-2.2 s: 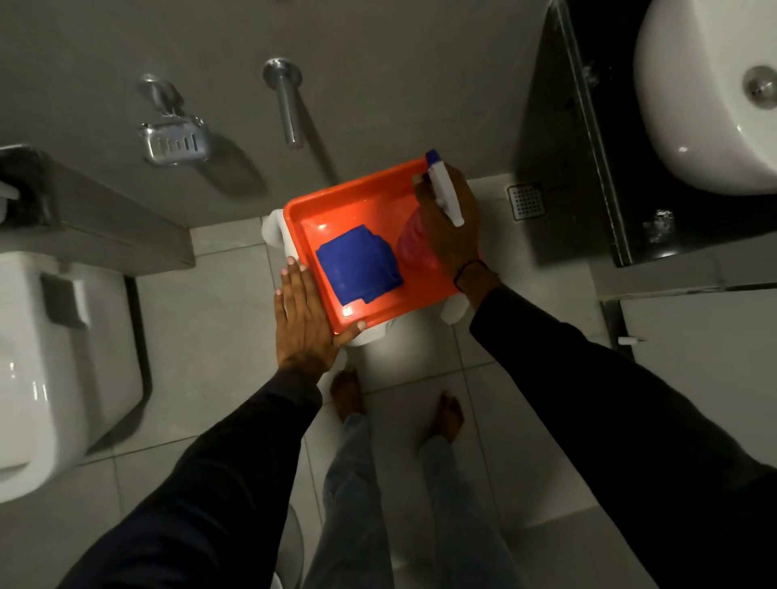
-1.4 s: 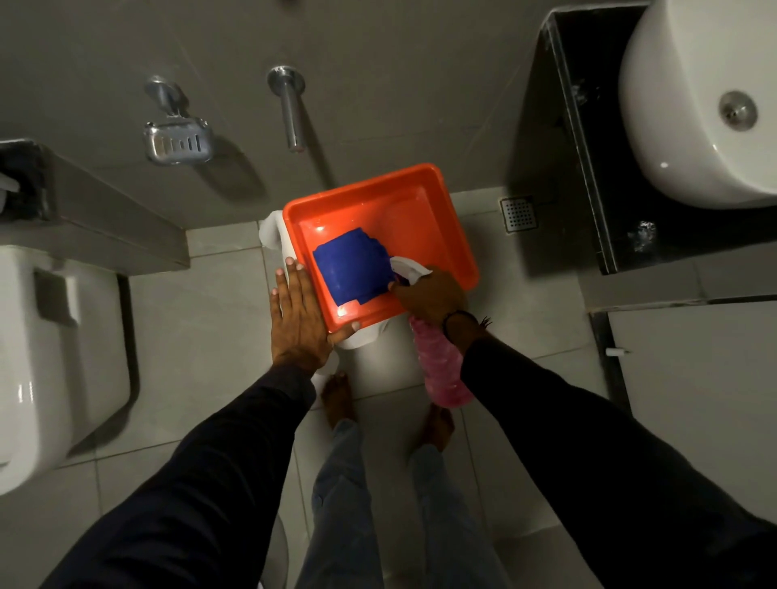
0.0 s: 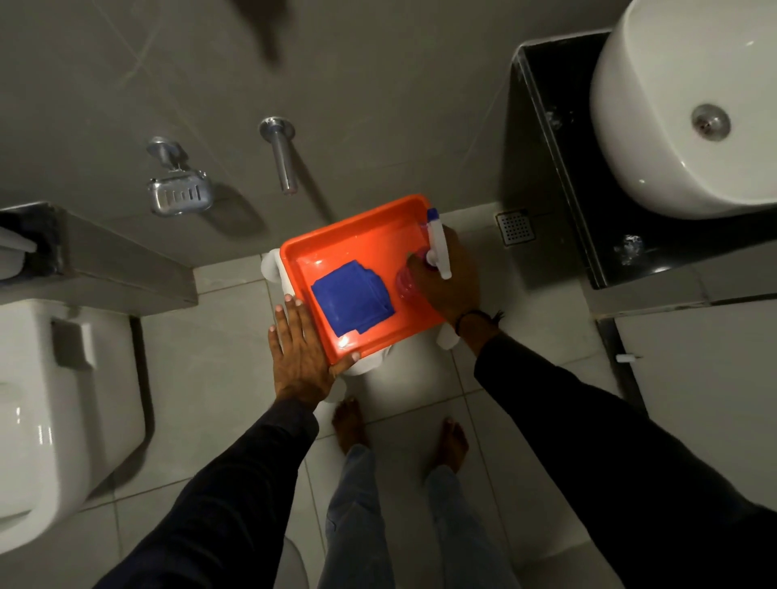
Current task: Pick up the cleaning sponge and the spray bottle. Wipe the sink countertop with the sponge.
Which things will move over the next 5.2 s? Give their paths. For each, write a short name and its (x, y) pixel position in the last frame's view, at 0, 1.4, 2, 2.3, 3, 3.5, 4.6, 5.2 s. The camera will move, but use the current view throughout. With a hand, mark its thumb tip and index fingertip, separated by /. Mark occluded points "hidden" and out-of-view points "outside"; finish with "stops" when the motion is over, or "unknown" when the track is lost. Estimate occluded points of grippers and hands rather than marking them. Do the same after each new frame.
blue cleaning sponge: (352, 299) (434, 363) (650, 318) (635, 272) (630, 259) (609, 226) (547, 95) (553, 86)
left hand: (359, 351)/(302, 309) (421, 351)/(407, 348) (624, 313)/(601, 307) (613, 271)/(589, 270) (626, 301)/(638, 256) (601, 267)/(617, 216) (548, 127)/(554, 82) (562, 113)/(559, 83)
right hand: (409, 253)/(423, 240) (460, 354)/(472, 355) (675, 308)/(676, 302) (657, 262)/(660, 257) outside (717, 133)/(738, 119) (718, 137)/(725, 128) (716, 137)/(719, 132)

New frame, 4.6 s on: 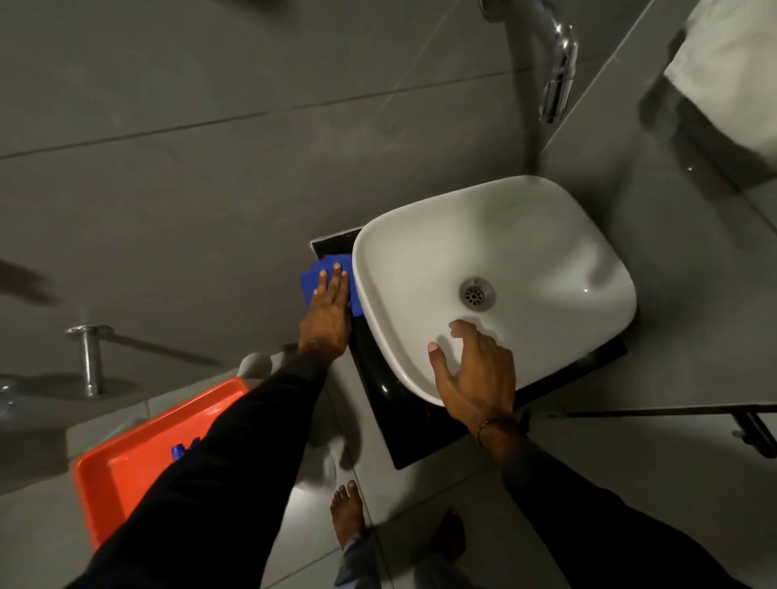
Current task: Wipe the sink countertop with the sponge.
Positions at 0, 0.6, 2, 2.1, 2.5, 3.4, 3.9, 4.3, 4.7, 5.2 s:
blue cleaning sponge: (333, 285) (332, 282) (331, 267) (331, 280) (348, 342) (422, 439) (418, 432) (427, 436) (498, 416) (606, 352)
left hand: (342, 310)/(339, 272) (343, 303)/(344, 273) (336, 296)/(340, 265) (337, 310)/(342, 277) (360, 372)/(361, 331) (410, 478)/(425, 425) (416, 385)/(413, 336) (423, 389)/(421, 340) (419, 384)/(408, 336) (421, 384)/(404, 339)
right hand: (434, 346)/(452, 328) (433, 346)/(447, 332) (433, 346)/(442, 333) (433, 347)/(441, 335) (437, 343)/(445, 335) (506, 424)/(515, 431) (407, 482)/(409, 428) (421, 470)/(418, 428) (503, 443)/(484, 405) (607, 371)/(594, 342)

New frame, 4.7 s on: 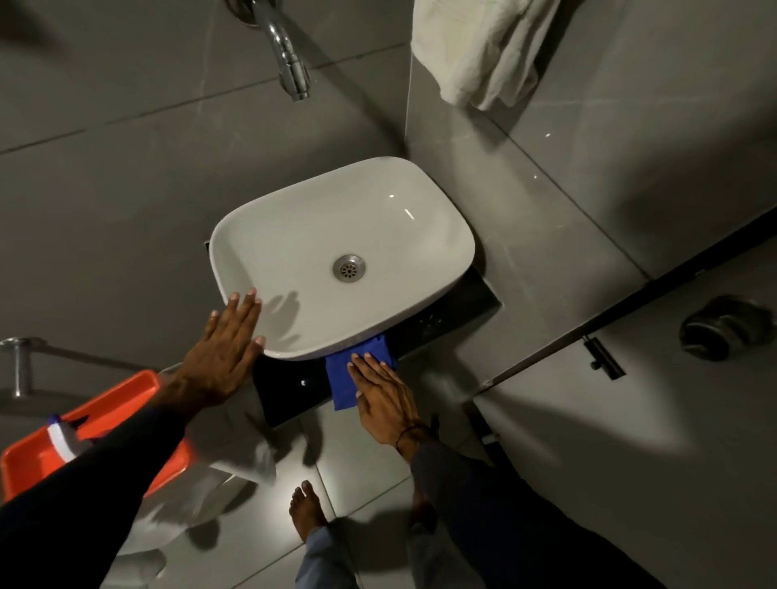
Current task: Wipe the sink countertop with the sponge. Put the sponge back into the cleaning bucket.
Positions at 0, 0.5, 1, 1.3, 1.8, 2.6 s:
blue cleaning sponge: (361, 370) (474, 305) (406, 348) (335, 386) (332, 385) (92, 549)
left hand: (256, 340)/(254, 303) (257, 339)/(249, 305) (256, 339)/(248, 304) (255, 352)/(235, 322) (332, 393)/(312, 394) (78, 559)/(80, 547)
right hand: (361, 392)/(352, 364) (473, 322)/(467, 299) (404, 386)/(396, 350) (338, 412)/(323, 381) (346, 387)/(355, 374) (111, 546)/(114, 522)

